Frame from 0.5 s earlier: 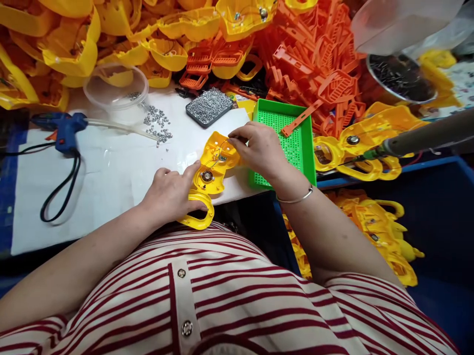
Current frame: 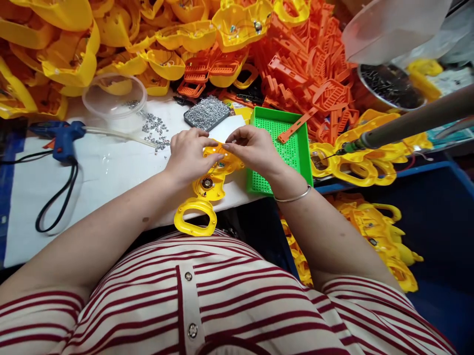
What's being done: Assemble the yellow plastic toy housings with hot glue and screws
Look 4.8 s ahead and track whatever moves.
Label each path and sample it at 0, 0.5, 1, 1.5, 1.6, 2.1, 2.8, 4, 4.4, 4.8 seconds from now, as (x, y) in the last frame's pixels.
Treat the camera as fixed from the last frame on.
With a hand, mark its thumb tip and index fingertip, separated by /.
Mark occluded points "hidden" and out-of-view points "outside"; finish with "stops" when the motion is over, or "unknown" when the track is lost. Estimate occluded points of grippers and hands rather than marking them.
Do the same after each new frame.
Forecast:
yellow toy housing with loop handle: (209, 181) (207, 182) (186, 185) (183, 184) (181, 183) (205, 180) (183, 189) (172, 189) (168, 190) (166, 190)
blue hot glue gun: (63, 137) (63, 137) (63, 137) (62, 134) (64, 135) outside (138, 111) (184, 159) (175, 160) (172, 160)
small round speaker with wires: (207, 182) (206, 183) (185, 187) (181, 186) (179, 185) (204, 177) (181, 186) (170, 191) (167, 192) (166, 193)
left hand: (220, 154)/(217, 146) (212, 155)/(210, 159) (178, 162)/(180, 165) (89, 143)/(60, 136) (87, 150)/(65, 142) (11, 130)/(0, 123) (172, 148)/(134, 108) (142, 169)/(149, 155) (137, 171)/(145, 156) (136, 171)/(144, 157)
right hand: (219, 143)/(224, 145) (220, 154)/(219, 154) (179, 151)/(178, 144) (174, 151)/(174, 149) (172, 153)/(171, 151) (187, 152)/(188, 134) (159, 143)/(162, 124) (168, 170)/(188, 178) (161, 172)/(182, 181) (158, 173)/(181, 181)

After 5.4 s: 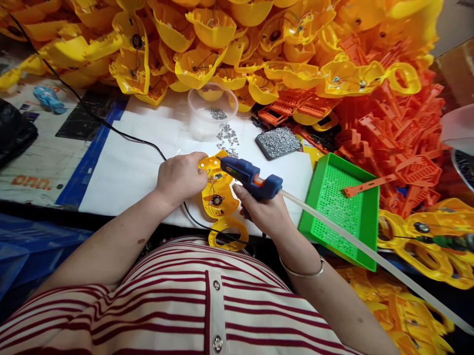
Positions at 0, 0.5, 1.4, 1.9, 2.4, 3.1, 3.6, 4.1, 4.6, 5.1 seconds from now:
yellow toy housing with loop handle: (218, 197) (216, 197) (190, 179) (116, 121) (184, 158) (215, 199) stops
blue hot glue gun: (250, 177) (247, 176) (250, 150) (167, 128) (166, 133) (164, 142) stops
small round speaker with wires: (217, 199) (214, 200) (188, 181) (120, 126) (184, 160) (214, 201) stops
left hand: (198, 170)/(205, 156) (195, 170)/(202, 156) (162, 152)/(166, 137) (67, 107)/(49, 80) (133, 128)/(138, 100) (201, 162)/(209, 157) (206, 166)/(217, 153) (216, 166)/(220, 167) (219, 170)/(223, 167) (213, 169)/(209, 150)
right hand: (233, 185)/(233, 185) (229, 182)/(230, 188) (229, 155)/(240, 173) (164, 147)/(175, 151) (200, 152)/(205, 159) (213, 187)/(213, 179) (223, 163)/(227, 162) (226, 172)/(226, 165) (226, 160)/(230, 165) (222, 157)/(226, 160)

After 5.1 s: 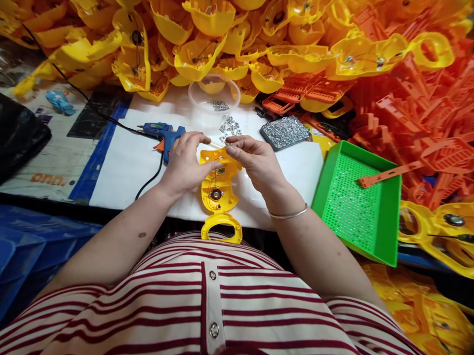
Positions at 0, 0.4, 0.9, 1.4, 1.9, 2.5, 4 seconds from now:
yellow toy housing with loop handle: (218, 193) (219, 193) (219, 193) (220, 193) (230, 193) (235, 201) (229, 209)
small round speaker with wires: (216, 194) (217, 194) (218, 194) (218, 195) (226, 200) hidden hidden
left hand: (216, 163)/(212, 144) (222, 169)/(209, 145) (222, 168)/(210, 144) (220, 169)/(212, 145) (229, 175)/(229, 147) (244, 171)/(237, 141) (232, 159)/(242, 149)
right hand: (224, 147)/(228, 152) (215, 147)/(226, 149) (218, 147)/(222, 148) (229, 139)/(230, 145) (240, 154)/(245, 146) (252, 187)/(256, 157) (240, 181)/(239, 161)

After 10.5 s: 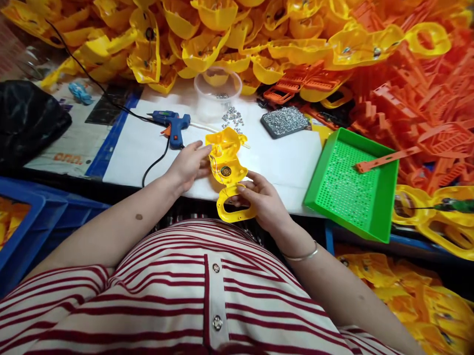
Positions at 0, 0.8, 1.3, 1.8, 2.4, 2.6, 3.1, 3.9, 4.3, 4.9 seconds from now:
yellow toy housing with loop handle: (228, 172) (213, 161) (217, 164) (216, 171) (217, 173) (216, 172) (215, 171) (214, 173) (213, 170) (210, 169)
small round speaker with wires: (225, 171) (211, 163) (216, 167) (233, 172) (233, 188) (229, 188) (236, 187) (220, 171) (209, 169) (207, 167)
left hand: (213, 144)/(211, 139) (204, 151)/(223, 153) (215, 158)/(225, 153) (220, 147)/(229, 155) (219, 148)/(227, 154) (220, 147)/(228, 153) (216, 147)/(224, 149) (209, 151)/(221, 151) (208, 151)/(219, 152) (202, 150)/(214, 149)
right hand: (234, 185)/(238, 171) (233, 169)/(236, 164) (219, 168)/(219, 167) (230, 173)/(234, 174) (244, 175)/(251, 180) (233, 191)/(234, 189) (240, 188)/(238, 188) (225, 164)/(224, 169) (210, 168)/(206, 165) (210, 168)/(204, 162)

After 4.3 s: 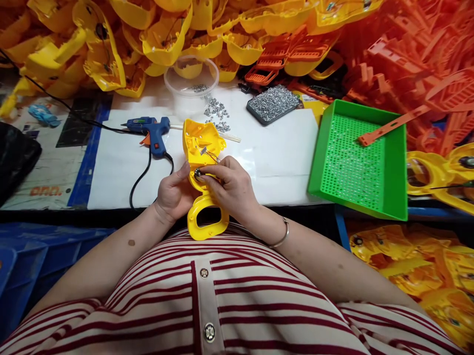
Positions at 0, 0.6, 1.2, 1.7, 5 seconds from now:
yellow toy housing with loop handle: (203, 176) (200, 174) (196, 173) (217, 179) (251, 173)
small round speaker with wires: (199, 175) (196, 173) (194, 172) (214, 178) hidden
left hand: (192, 156)/(205, 155) (186, 156)/(200, 152) (183, 155)/(204, 154) (212, 165)/(216, 151) (251, 169)/(255, 127)
right hand: (199, 174)/(195, 171) (199, 175)/(192, 168) (193, 205)/(194, 167) (226, 166)/(227, 153) unknown

